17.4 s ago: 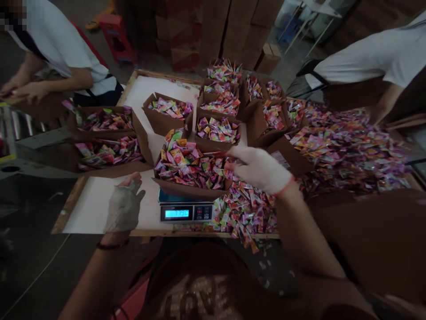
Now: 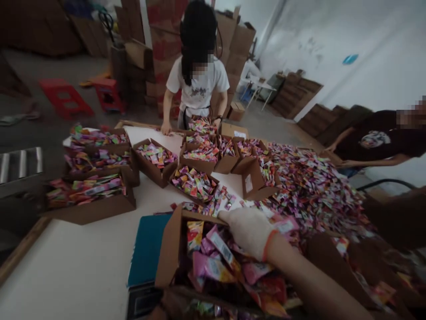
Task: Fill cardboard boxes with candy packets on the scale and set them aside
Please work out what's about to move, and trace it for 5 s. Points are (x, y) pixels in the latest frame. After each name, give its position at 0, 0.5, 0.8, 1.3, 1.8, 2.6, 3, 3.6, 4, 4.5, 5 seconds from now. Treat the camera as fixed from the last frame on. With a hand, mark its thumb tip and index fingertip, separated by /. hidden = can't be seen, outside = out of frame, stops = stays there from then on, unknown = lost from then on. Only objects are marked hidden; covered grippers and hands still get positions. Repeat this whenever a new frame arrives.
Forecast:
cardboard box of candy: (220, 265) (164, 235) (167, 240) (159, 252) (156, 266) stops
right hand: (231, 233)/(223, 223) (186, 208)/(182, 209) (184, 213)/(179, 204) (177, 235)/(167, 211) (201, 209)/(203, 185) (250, 242)/(240, 218) (203, 236)/(195, 217) (239, 225)/(236, 229) (197, 218)/(188, 210) (265, 226)/(262, 224) (219, 239)/(214, 226)

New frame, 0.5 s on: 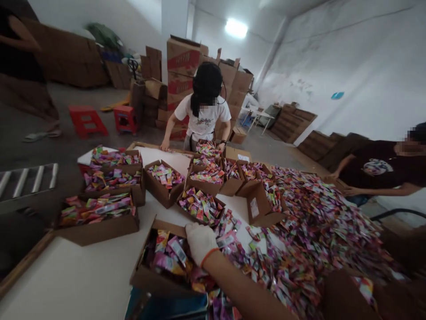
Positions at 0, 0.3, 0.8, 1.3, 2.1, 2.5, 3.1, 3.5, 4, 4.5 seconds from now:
cardboard box of candy: (174, 260) (178, 265) (171, 279) (169, 293) stops
right hand: (194, 231)/(189, 232) (192, 237)/(187, 227) (184, 262)/(175, 233) (212, 233)/(213, 207) (263, 273)/(251, 245) (212, 264)/(204, 241) (250, 253)/(247, 258) (206, 243)/(196, 234) (277, 256)/(274, 254) (230, 268)/(224, 254)

